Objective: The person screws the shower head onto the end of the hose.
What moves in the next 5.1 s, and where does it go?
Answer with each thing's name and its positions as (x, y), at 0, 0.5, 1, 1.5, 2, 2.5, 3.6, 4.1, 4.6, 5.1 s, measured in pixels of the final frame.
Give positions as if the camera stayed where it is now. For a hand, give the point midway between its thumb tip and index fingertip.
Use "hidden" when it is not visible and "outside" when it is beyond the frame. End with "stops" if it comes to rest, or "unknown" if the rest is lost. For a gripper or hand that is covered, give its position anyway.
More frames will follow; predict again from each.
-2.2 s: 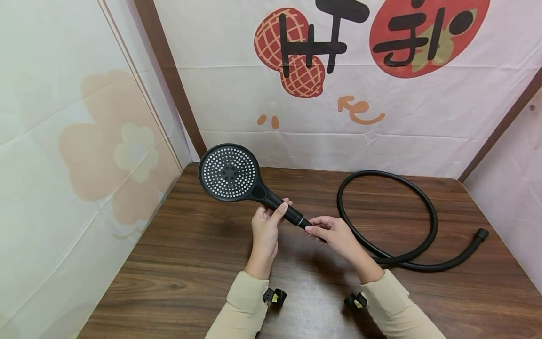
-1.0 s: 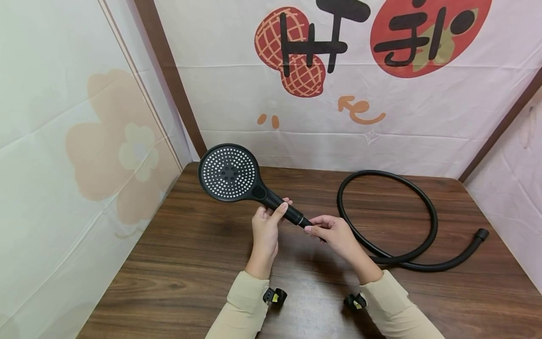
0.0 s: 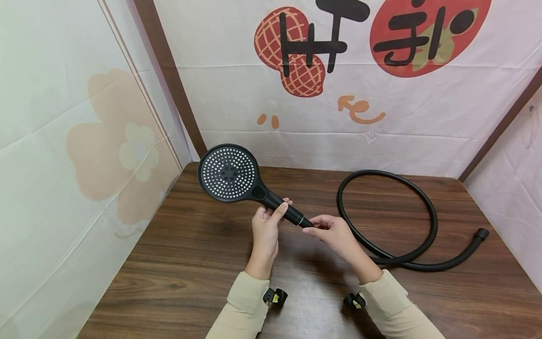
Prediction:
black shower head: (240, 183) (241, 182) (243, 181) (244, 181) (249, 179) (255, 172) (262, 175) (264, 177) (265, 182) (265, 186)

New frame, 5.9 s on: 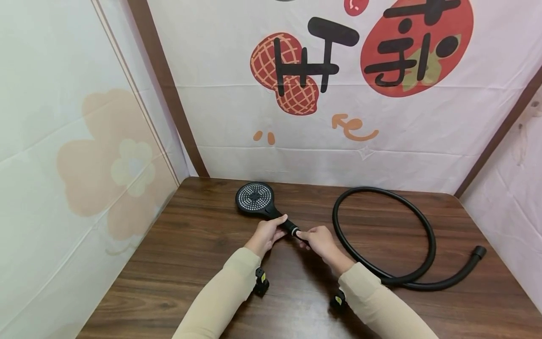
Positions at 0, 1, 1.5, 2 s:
left hand: (274, 217) (285, 232) (278, 235) unknown

